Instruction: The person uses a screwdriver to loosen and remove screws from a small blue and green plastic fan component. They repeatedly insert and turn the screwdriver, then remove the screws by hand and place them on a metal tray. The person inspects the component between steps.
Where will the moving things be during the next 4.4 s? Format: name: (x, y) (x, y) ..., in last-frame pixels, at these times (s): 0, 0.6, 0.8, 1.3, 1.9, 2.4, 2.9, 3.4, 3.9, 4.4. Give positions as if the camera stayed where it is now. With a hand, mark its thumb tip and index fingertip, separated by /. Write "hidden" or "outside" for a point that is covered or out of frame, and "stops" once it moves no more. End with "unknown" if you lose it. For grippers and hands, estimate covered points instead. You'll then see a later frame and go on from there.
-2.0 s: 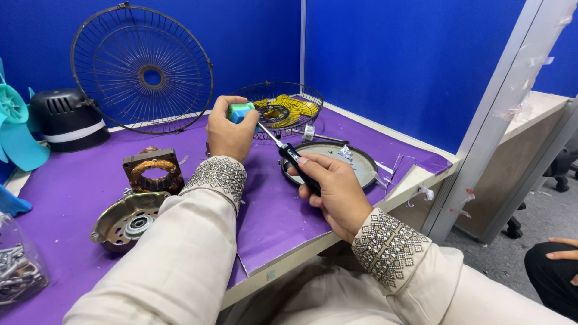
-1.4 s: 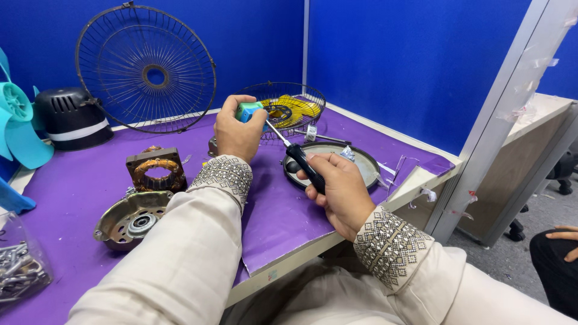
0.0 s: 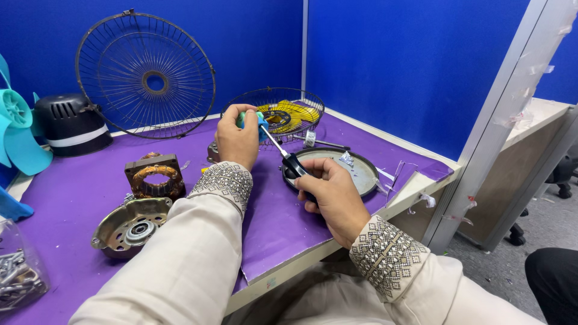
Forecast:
right hand: (296, 180)/(296, 170) (306, 170)/(299, 169) (298, 182)/(298, 165) (293, 180)/(291, 167) stops

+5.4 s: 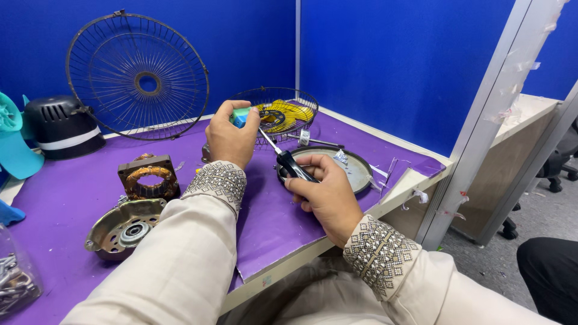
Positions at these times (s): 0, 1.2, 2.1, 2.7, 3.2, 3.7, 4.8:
blue and green plastic fan component: (241, 117) (237, 121) (234, 122) (233, 119) (228, 119) (223, 123) (235, 125)
left hand: (254, 108)/(247, 107) (247, 112)/(243, 110) (244, 110)/(236, 111) (245, 107)/(236, 109) (240, 107)/(230, 108) (230, 105)/(222, 113) (253, 116)/(235, 119)
right hand: (289, 181)/(292, 163) (287, 168)/(277, 175) (291, 171)/(291, 169) (289, 169)/(285, 170) (290, 171)/(285, 169) (295, 166)/(289, 163) (296, 164)/(290, 160)

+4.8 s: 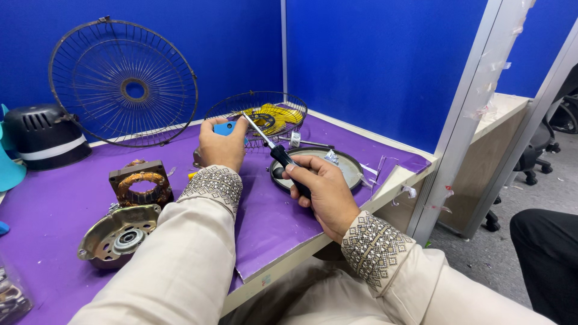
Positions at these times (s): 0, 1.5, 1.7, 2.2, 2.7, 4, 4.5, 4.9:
black-handled screwdriver: (280, 154) (287, 148) (296, 141) (300, 145) (299, 147) (268, 173) (268, 174) (272, 171)
blue and green plastic fan component: (227, 130) (253, 137) (254, 139) (259, 137) (259, 138) (225, 131) (230, 130) (237, 125)
left hand: (245, 120)/(227, 124) (270, 122)/(257, 129) (265, 119)/(258, 129) (274, 128)/(262, 125) (270, 130)/(261, 124) (205, 120)/(214, 119) (212, 119)/(220, 120) (219, 114)/(229, 114)
right hand: (291, 167)/(285, 164) (303, 159)/(291, 154) (304, 158)/(297, 145) (300, 163)/(297, 150) (298, 163)/(294, 151) (274, 190)/(270, 168) (272, 191)/(270, 168) (277, 187)/(280, 165)

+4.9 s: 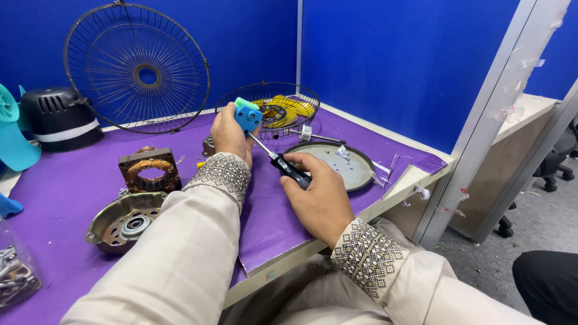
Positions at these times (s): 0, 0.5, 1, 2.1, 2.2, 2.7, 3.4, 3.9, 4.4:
black-handled screwdriver: (280, 162) (285, 161) (286, 162) (271, 165) (268, 164) (260, 159) stops
blue and green plastic fan component: (247, 116) (250, 114) (252, 116) (227, 117) (221, 118) (211, 120) (213, 116) (216, 117) (225, 114)
left hand: (229, 104)/(239, 104) (233, 102)/(247, 108) (236, 104)/(248, 112) (204, 111)/(225, 125) (194, 115)/(219, 123) (186, 120)/(209, 126) (191, 112)/(216, 113) (193, 110)/(221, 111) (203, 106)/(228, 111)
right hand: (285, 179)/(288, 157) (287, 176)/(292, 155) (285, 177)/(292, 159) (282, 195)/(277, 161) (282, 198)/(275, 161) (274, 178)/(280, 162) (269, 181)/(277, 159) (272, 178)/(277, 162) (272, 177)/(280, 167)

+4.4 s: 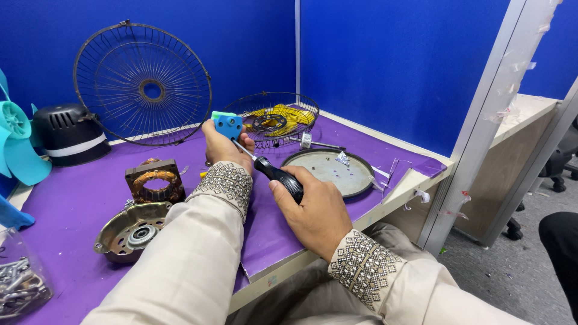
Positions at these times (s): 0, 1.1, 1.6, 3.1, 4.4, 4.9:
blue and green plastic fan component: (228, 125) (225, 121) (212, 125) (221, 119) (213, 117) (212, 121)
left hand: (206, 118)/(230, 122) (202, 117)/(225, 121) (186, 121)/(215, 125) (198, 118)/(219, 121) (191, 114)/(215, 118) (188, 117)/(213, 121)
right hand: (274, 185)/(282, 175) (283, 178)/(280, 171) (274, 180)/(285, 166) (276, 175)/(287, 167) (270, 170)/(279, 171) (269, 174)/(272, 177)

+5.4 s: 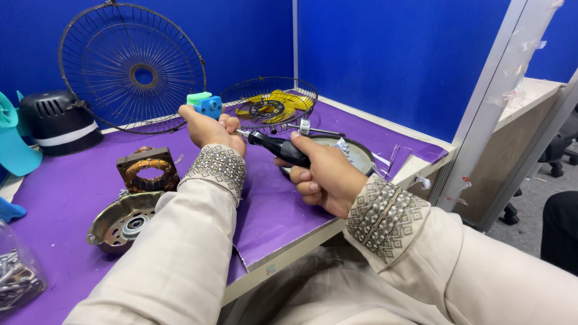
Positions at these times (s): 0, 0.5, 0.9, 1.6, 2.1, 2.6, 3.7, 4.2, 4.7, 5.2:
black-handled screwdriver: (257, 138) (262, 137) (261, 138) (265, 172) (265, 176) (273, 175) stops
blue and green plastic fan component: (205, 106) (214, 104) (216, 101) (250, 86) (291, 107) (299, 112) (310, 134) (304, 129) stops
left hand: (183, 104)/(206, 106) (194, 100)/(210, 104) (197, 96)/(213, 99) (254, 80)/(244, 70) (300, 118)/(283, 85) (305, 130)/(303, 93) (309, 119)/(318, 113) (291, 113)/(313, 112) (290, 112)/(311, 113) (313, 115)/(312, 113)
right hand: (283, 136)/(276, 158) (287, 134)/(277, 160) (283, 142)/(283, 156) (278, 187)/(295, 177) (269, 198)/(289, 173) (302, 145)/(313, 135) (324, 132)/(310, 123) (325, 134)/(318, 135) stops

